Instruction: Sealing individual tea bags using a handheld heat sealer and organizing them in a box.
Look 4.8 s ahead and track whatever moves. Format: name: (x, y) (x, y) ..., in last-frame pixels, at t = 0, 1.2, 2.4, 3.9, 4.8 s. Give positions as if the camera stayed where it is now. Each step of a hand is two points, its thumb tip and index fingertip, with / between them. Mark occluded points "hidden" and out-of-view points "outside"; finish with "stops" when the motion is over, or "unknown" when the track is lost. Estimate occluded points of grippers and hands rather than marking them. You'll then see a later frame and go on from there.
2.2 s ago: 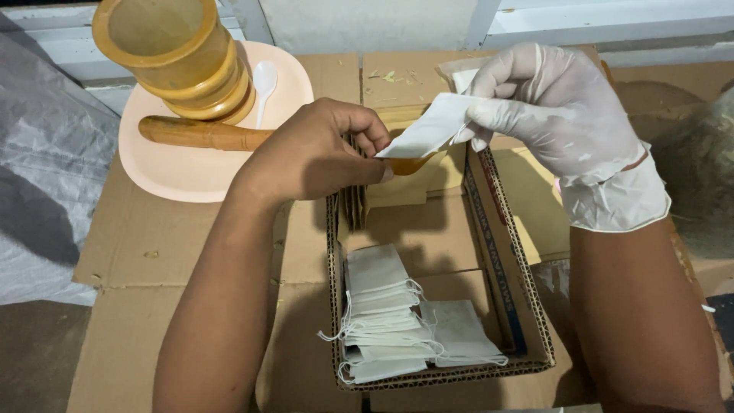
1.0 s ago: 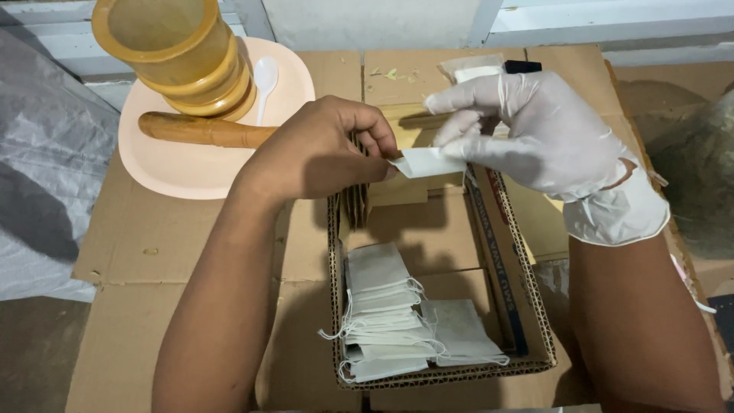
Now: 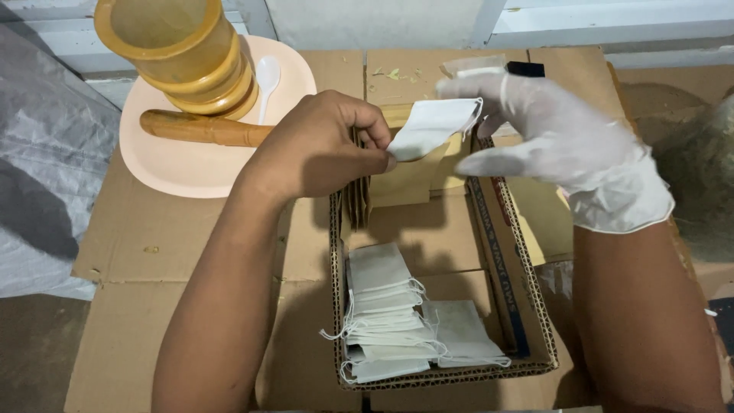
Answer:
white drawstring tea bag: (434, 127) (410, 146) (403, 148) hidden hidden
small kraft paper sachet: (407, 178) (410, 178) (410, 177) (426, 155) (422, 162)
left hand: (389, 162)/(383, 165) (376, 165)/(382, 139) (382, 158)/(381, 134) (383, 190)/(394, 155) (401, 198)/(412, 153)
right hand: (463, 159)/(444, 92) (435, 134)/(433, 122) (429, 162)/(425, 148) (438, 141)/(448, 135) (429, 149)/(440, 138)

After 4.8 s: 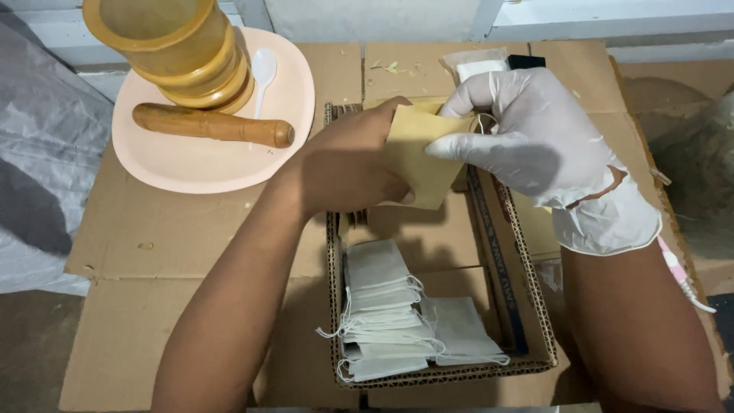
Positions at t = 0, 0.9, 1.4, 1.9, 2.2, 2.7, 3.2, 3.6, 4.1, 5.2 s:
small kraft paper sachet: (422, 158) (421, 174) (417, 172) stops
left hand: (401, 195)/(412, 149) (407, 180)/(379, 155) (400, 172)/(402, 165) (391, 176)/(391, 165) (383, 179)/(376, 171) (392, 174)/(406, 153) (383, 172)/(393, 153) (379, 172)/(391, 150) (378, 172)/(390, 153) (384, 175)/(394, 140)
right hand: (430, 145)/(440, 133) (433, 174)/(441, 176) (429, 173)/(450, 182) (426, 164)/(435, 172) (428, 165)/(427, 158) (429, 165)/(435, 180) (470, 165)/(449, 114) (446, 137)/(453, 139) (442, 119)/(437, 103) (435, 173)/(402, 94)

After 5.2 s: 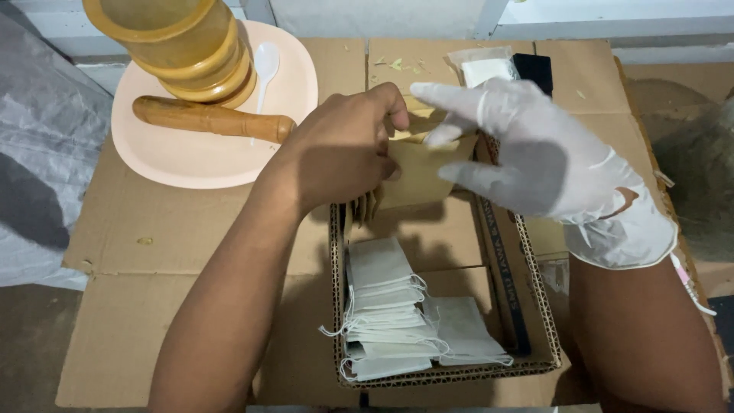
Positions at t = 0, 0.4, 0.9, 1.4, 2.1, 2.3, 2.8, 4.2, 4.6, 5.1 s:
small kraft paper sachet: (421, 172) (420, 173) (420, 178) (421, 174) (420, 172) (422, 170) (423, 182) (420, 155) (414, 152) (417, 159)
left hand: (391, 172)/(402, 136) (387, 168)/(403, 138) (392, 173)/(405, 142) (389, 174)/(404, 148) (390, 169)/(399, 144) (393, 159)/(411, 133) (409, 176)/(394, 172) (391, 153)/(390, 117) (398, 152)/(388, 109) (412, 173)/(418, 120)
right hand: (443, 170)/(411, 89) (446, 164)/(424, 95) (439, 186)/(417, 75) (438, 167)/(424, 52) (456, 155)/(440, 82) (457, 149)/(443, 99) (453, 159)/(433, 104) (452, 150)/(438, 91) (448, 149)/(443, 86) (437, 159)/(421, 115)

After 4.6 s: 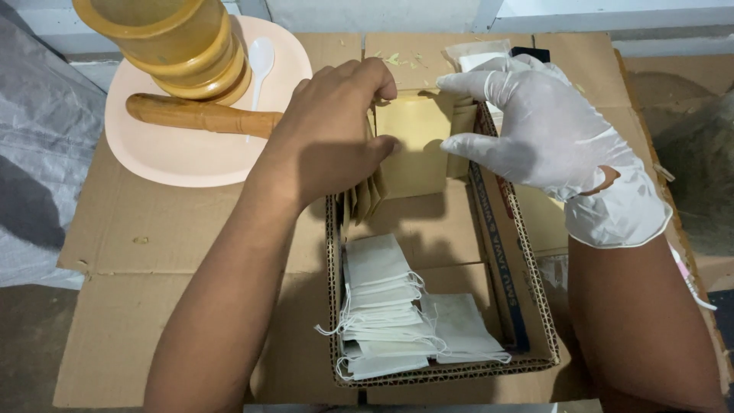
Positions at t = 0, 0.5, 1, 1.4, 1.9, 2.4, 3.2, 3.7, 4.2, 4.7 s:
small kraft paper sachet: (413, 147) (416, 154) (420, 155) (426, 143) (426, 143) (426, 143) (426, 143) (426, 143) (423, 156) (431, 153)
pink handheld heat sealer: (680, 245) (680, 245) (680, 245) (680, 245) (680, 245) (642, 209) (614, 120) (512, 76) (478, 110) (482, 111)
left hand: (396, 147)/(386, 103) (411, 168)/(416, 114) (422, 191)/(419, 100) (442, 169)/(451, 107) (639, 283)/(660, 186) (645, 273)/(656, 198) (512, 149)/(527, 46) (405, 133)/(390, 84) (396, 134)/(391, 127) (410, 144)/(393, 129)
right hand: (447, 143)/(442, 80) (436, 154)/(420, 109) (436, 154)/(408, 113) (500, 133)/(497, 106) (670, 224)/(686, 179) (611, 245)/(627, 204) (611, 162)/(610, 85) (518, 114)/(486, 45) (482, 136)/(469, 90) (480, 129)/(467, 101)

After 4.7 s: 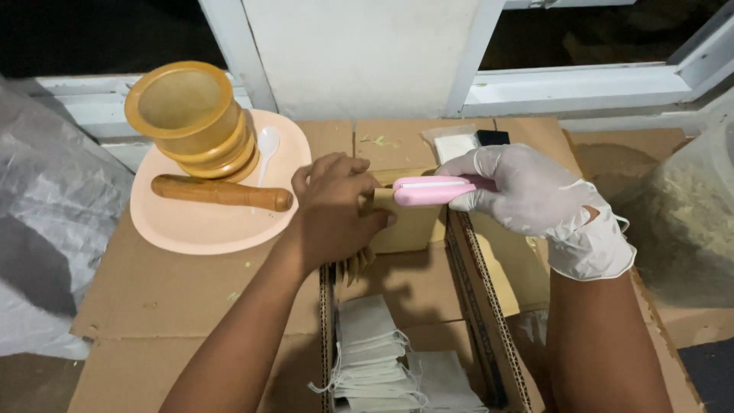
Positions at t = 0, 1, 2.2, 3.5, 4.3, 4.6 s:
pink handheld heat sealer: (443, 190) (426, 197) (423, 197) (421, 204) stops
left hand: (388, 215)/(374, 203) (397, 220)/(385, 220) (394, 218)/(383, 220) (400, 223)/(386, 220) stops
right hand: (442, 204)/(432, 181) (430, 215)/(417, 187) (430, 207)/(419, 199) (417, 221)/(410, 188) (427, 223)/(420, 187) (426, 218)/(417, 191)

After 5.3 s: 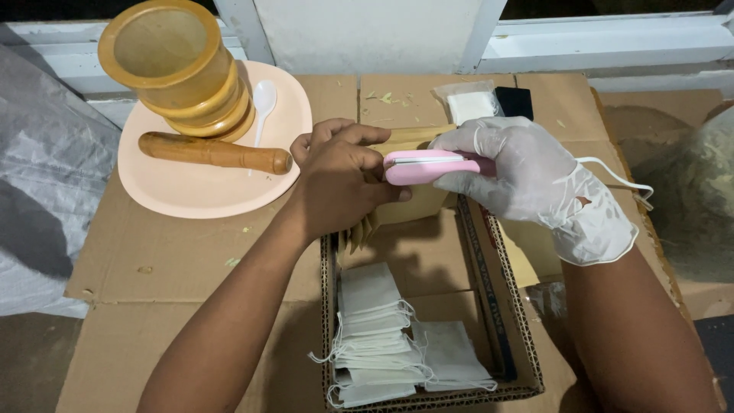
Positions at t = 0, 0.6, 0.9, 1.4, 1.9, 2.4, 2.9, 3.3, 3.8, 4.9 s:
left hand: (410, 192)/(389, 189) (413, 193)/(392, 187) (413, 192)/(392, 188) (411, 193)/(386, 186) (410, 185)/(389, 179) (431, 194)/(416, 144) (434, 185)/(415, 166) (409, 194)/(393, 173) (402, 187)/(388, 174) (403, 205)/(390, 175)
right hand: (437, 183)/(428, 150) (436, 183)/(426, 152) (438, 183)/(429, 156) (430, 174)/(425, 169) (431, 169)/(436, 182) (428, 169)/(437, 192) (415, 175)/(412, 194) (430, 167)/(457, 183) (432, 173)/(425, 184) (433, 176)/(426, 184)

